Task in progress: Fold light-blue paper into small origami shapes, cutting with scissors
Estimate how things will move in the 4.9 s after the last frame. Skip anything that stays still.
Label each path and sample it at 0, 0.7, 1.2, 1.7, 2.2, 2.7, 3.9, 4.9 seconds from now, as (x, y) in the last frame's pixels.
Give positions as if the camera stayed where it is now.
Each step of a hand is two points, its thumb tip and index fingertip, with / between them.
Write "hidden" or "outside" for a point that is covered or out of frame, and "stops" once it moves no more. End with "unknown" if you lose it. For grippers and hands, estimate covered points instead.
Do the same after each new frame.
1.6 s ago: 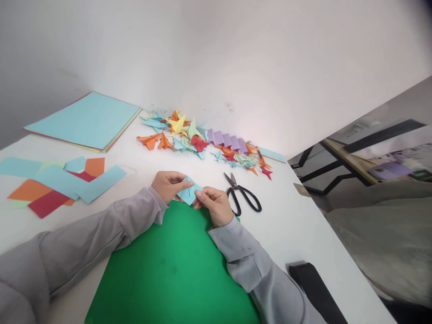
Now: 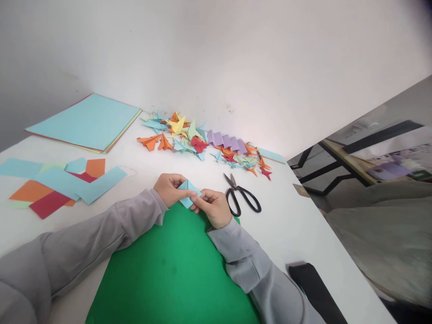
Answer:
folded light-blue paper: (189, 193) (189, 194) (189, 195) (186, 201) (187, 200) (186, 202) (194, 195) (191, 195)
left hand: (197, 193)/(191, 189) (197, 189)/(191, 188) (197, 188)/(190, 190) (197, 187)/(188, 194) (196, 182)/(186, 194) (197, 185)/(185, 193) (197, 192)/(191, 190) (194, 190)/(191, 189)
right hand: (190, 197)/(194, 204) (190, 198)/(195, 202) (189, 199)/(194, 203) (190, 197)/(191, 204) (190, 195)/(195, 204) (191, 193)/(192, 204) (197, 190)/(198, 195) (198, 194)/(197, 196)

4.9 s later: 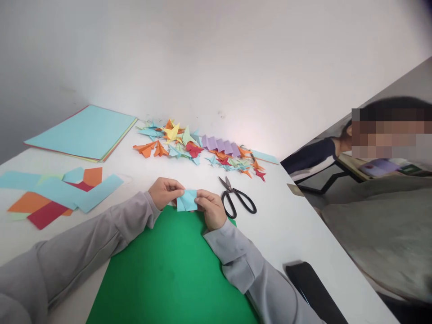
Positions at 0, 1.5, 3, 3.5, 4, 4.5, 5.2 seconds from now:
folded light-blue paper: (186, 200) (191, 200) (193, 198) (193, 197) (194, 195) (197, 194) (198, 197)
left hand: (189, 194)/(186, 194) (186, 197)/(185, 197) (193, 196)/(185, 199) (192, 195)/(188, 199) (193, 193)/(185, 198) (193, 197)/(187, 201) (193, 204)/(186, 211)
right hand: (193, 198)/(192, 200) (196, 190)/(197, 198) (202, 186)/(196, 198) (195, 189)/(194, 200) (192, 193)/(193, 197) (196, 188)/(198, 197) (201, 184)/(201, 199)

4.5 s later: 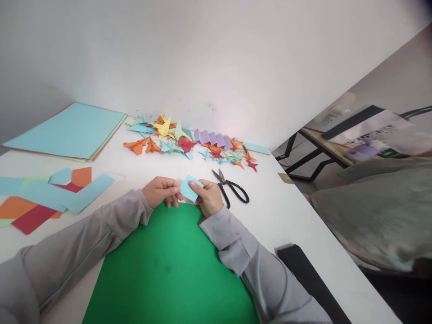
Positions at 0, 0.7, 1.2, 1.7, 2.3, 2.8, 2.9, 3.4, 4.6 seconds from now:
left hand: (186, 191)/(181, 195) (186, 197)/(181, 205) (190, 198)/(184, 204) (188, 191)/(180, 200) (188, 191)/(180, 200) (188, 198)/(182, 205) (188, 198)/(182, 205) (190, 198)/(184, 206) (188, 194)/(183, 199)

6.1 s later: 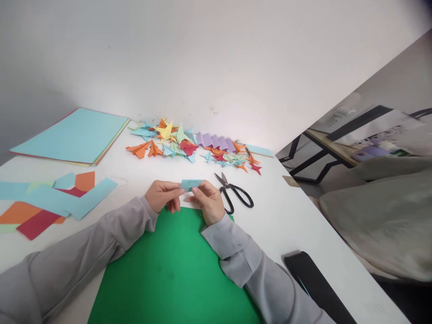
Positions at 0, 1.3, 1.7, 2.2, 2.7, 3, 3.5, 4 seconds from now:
folded light-blue paper: (190, 184) (186, 196) (185, 197) (186, 198) (185, 199) (185, 198) (184, 196) (184, 201)
left hand: (186, 189)/(182, 199) (186, 190)/(182, 190) (184, 190)/(182, 188) (184, 191)/(185, 187) (183, 190)/(183, 188) (182, 189)/(183, 187) (181, 189)/(183, 187) (187, 189)/(184, 193)
right hand: (194, 188)/(193, 184) (188, 192)/(187, 187) (189, 192)/(188, 187) (190, 191)/(190, 188) (190, 193)/(189, 189) (190, 193)/(189, 188) (192, 191)/(190, 187) (192, 195)/(187, 192)

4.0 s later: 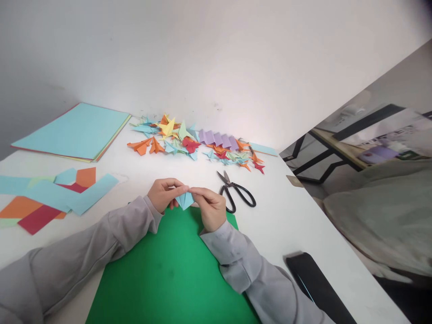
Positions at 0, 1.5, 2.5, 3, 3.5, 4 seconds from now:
folded light-blue paper: (185, 199) (185, 204) (189, 207) (187, 204) (190, 193) (190, 188)
left hand: (189, 187)/(186, 191) (192, 190)/(183, 200) (195, 194)/(184, 202) (192, 192)/(181, 198) (193, 196)/(187, 196) (190, 194)/(185, 196)
right hand: (193, 193)/(188, 190) (188, 192)/(190, 204) (191, 189)/(198, 210) (193, 187)/(196, 209) (199, 182)/(194, 200) (199, 183)/(196, 190)

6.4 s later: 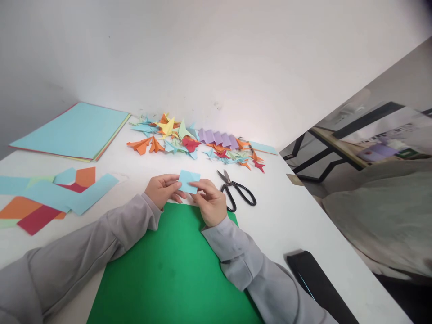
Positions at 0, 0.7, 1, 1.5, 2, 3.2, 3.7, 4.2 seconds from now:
left hand: (185, 184)/(183, 178) (189, 192)/(189, 184) (188, 190)/(188, 188) (188, 189)/(185, 188) (189, 189)/(176, 185) (192, 190)/(179, 181) (184, 180)/(176, 178) (185, 180)/(178, 180)
right hand: (192, 192)/(189, 184) (192, 191)/(191, 186) (191, 191)/(193, 186) (194, 186)/(198, 186) (194, 186)/(203, 186) (192, 186)/(195, 184) stops

